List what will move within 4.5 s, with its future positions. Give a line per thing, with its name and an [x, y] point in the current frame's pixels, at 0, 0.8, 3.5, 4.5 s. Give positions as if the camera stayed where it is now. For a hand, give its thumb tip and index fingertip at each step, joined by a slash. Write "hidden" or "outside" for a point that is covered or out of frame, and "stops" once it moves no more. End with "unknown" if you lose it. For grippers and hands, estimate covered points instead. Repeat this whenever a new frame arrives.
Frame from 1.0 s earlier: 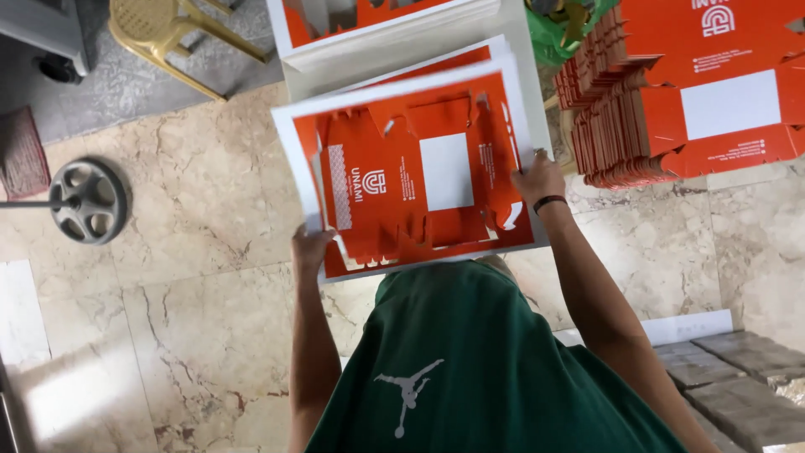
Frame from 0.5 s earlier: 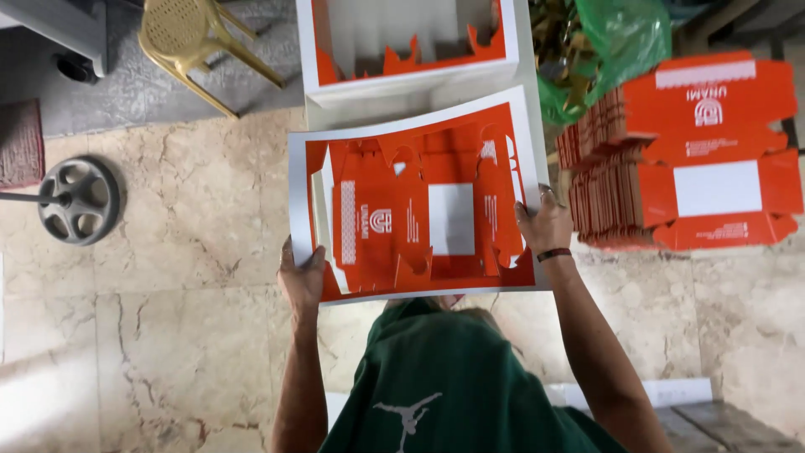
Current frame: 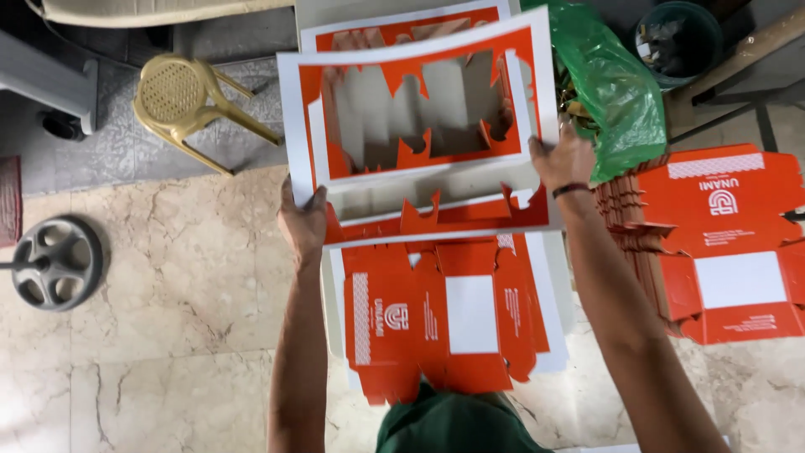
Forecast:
orange and white cardboard offcut frame: [423, 138] [405, 83] [454, 114] [454, 114]
orange UNAMI die-cut box blank: [441, 317] [441, 317] [442, 315] [665, 352]
left hand: [323, 188]/[292, 177] [355, 196]/[356, 161] [370, 266]/[388, 235] [612, 245]/[628, 225]
right hand: [532, 141]/[554, 135] [469, 171]/[473, 138] [500, 390]/[503, 384] [662, 446]/[648, 433]

